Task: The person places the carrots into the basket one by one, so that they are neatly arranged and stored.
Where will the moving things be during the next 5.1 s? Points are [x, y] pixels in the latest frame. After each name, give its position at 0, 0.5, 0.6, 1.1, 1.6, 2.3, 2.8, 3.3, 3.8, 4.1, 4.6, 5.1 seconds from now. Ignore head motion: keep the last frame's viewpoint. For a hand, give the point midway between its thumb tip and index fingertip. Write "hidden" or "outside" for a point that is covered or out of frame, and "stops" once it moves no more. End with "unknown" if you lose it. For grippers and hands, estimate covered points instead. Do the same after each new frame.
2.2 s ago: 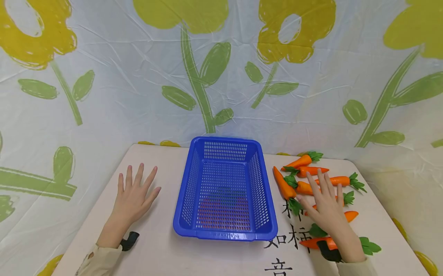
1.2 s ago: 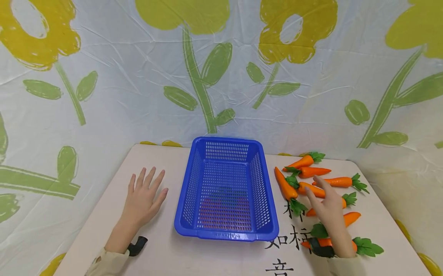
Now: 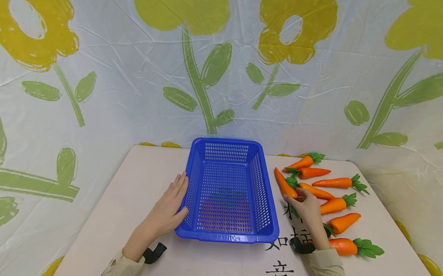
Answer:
orange toy carrot: [286, 188] [286, 188] [286, 188] [287, 189] [289, 186] [294, 173] [293, 159] [285, 144] [267, 131] [254, 129] [237, 137] [229, 150]
right hand: [294, 193] [295, 196] [295, 196] [295, 196] [297, 193] [304, 179] [306, 165] [297, 148] [281, 135] [267, 131] [250, 139] [240, 150]

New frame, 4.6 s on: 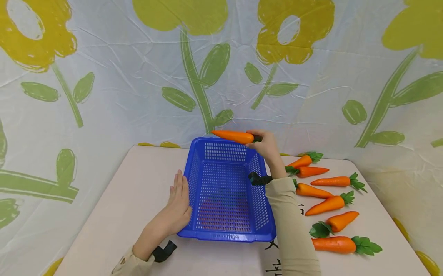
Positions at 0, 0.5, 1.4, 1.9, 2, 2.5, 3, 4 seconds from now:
orange toy carrot: [236, 137] [228, 150] [226, 161] stops
right hand: [249, 139] [239, 150] [236, 160] [238, 160] [238, 160] [239, 155] [247, 145] [316, 158]

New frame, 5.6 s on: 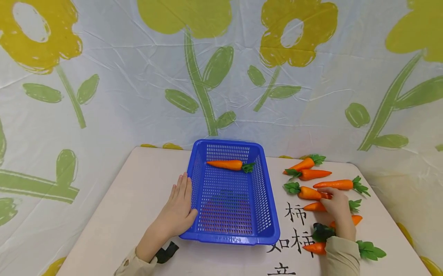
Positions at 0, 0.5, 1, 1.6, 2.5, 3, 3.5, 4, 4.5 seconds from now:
orange toy carrot: hidden [313, 194] [312, 195] [312, 195] [313, 184] [309, 174] [301, 165] [285, 153] [261, 141]

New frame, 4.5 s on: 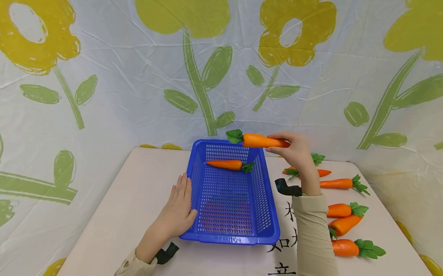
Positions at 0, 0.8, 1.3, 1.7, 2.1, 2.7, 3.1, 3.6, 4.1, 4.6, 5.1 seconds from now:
orange toy carrot: [260, 141] [230, 147] [223, 160] [222, 166] [222, 170] [223, 171] stops
right hand: [270, 143] [239, 149] [231, 161] [230, 167] [231, 170] [235, 174] [235, 173] [234, 169] [245, 157] [273, 156] [312, 172]

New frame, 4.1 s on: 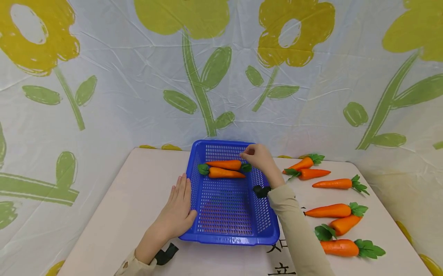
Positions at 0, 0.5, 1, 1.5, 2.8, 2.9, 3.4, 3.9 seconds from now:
large orange toy carrot: [339, 248] [339, 248] [339, 248] [339, 248] [337, 250] [338, 251] [343, 244] [345, 227]
right hand: [244, 157] [272, 156] [311, 172] [343, 207] [347, 253] [347, 252] [355, 243] [359, 227]

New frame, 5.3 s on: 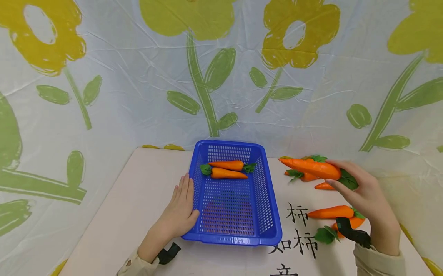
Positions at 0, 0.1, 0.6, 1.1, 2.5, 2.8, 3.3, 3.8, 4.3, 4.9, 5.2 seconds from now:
large orange toy carrot: [317, 169] [312, 166] [289, 152] [259, 144] [229, 163] [230, 173] [230, 180] stops
right hand: [330, 174] [325, 171] [301, 155] [272, 145] [238, 163] [239, 171] [239, 178] [239, 181] [241, 179] [245, 164] [252, 159]

